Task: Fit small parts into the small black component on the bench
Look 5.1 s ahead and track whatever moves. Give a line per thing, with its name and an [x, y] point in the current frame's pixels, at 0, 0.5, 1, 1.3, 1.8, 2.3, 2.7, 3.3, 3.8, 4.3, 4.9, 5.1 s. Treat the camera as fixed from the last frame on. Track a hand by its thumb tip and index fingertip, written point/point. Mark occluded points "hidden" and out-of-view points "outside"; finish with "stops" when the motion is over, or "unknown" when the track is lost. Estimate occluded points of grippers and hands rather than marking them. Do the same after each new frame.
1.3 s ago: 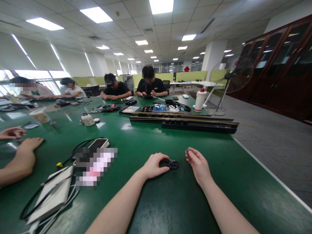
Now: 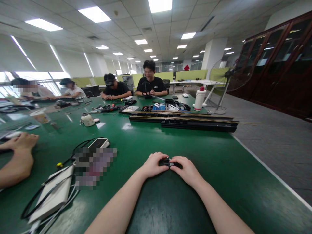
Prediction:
tiny grey metal part: hidden hidden hidden hidden hidden hidden hidden hidden [175, 156] [182, 152] [190, 149] [191, 149]
left hand: [168, 168]/[169, 159] [168, 168]/[168, 157] [168, 167]/[167, 155] [167, 168]/[168, 158] [160, 156]/[160, 149] [134, 145]/[129, 141] [130, 147]/[125, 142] [167, 168]/[167, 157] stops
right hand: [172, 167]/[169, 163] [173, 168]/[170, 158] [173, 168]/[171, 157] [174, 169]/[170, 160] [172, 167]/[169, 163] [172, 168]/[169, 164] [172, 168]/[169, 163] [171, 167]/[169, 164] [175, 158]/[176, 155] [183, 153]/[183, 150] [192, 149]/[191, 147] [193, 149]/[192, 147]

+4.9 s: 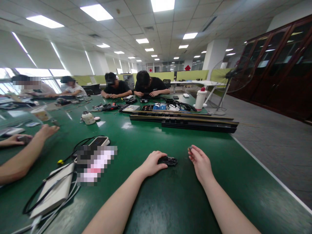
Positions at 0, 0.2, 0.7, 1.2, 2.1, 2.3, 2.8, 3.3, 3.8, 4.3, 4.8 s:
tiny grey metal part: [190, 149] [191, 149] [176, 156] hidden hidden hidden hidden hidden hidden hidden hidden
right hand: [192, 149]/[191, 146] [193, 148]/[192, 146] [177, 158]/[176, 155] [172, 166]/[169, 163] [175, 167]/[172, 157] [175, 166]/[173, 157] [176, 166]/[172, 157] [177, 157]/[172, 157] [177, 158]/[172, 158] [176, 159]/[172, 159] [175, 161]/[171, 158]

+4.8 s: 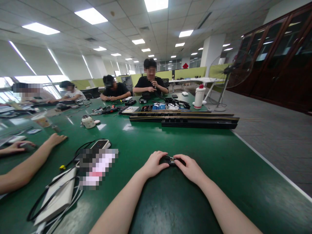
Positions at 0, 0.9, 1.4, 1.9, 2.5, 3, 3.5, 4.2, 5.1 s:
tiny grey metal part: hidden hidden [180, 153] [185, 150] [190, 147] [182, 151] hidden hidden hidden
right hand: [176, 161]/[172, 158] [175, 163]/[174, 159] [179, 157]/[180, 152] [186, 150]/[186, 147] [192, 148]/[191, 145] [183, 152]/[183, 149] [173, 166]/[170, 162] [173, 166]/[170, 162] [176, 166]/[173, 157]

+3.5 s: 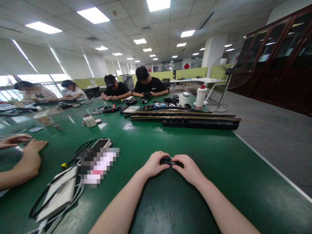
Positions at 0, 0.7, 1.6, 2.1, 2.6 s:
right hand: [174, 166]/[171, 162] [174, 166]/[171, 162] [177, 166]/[174, 157] stops

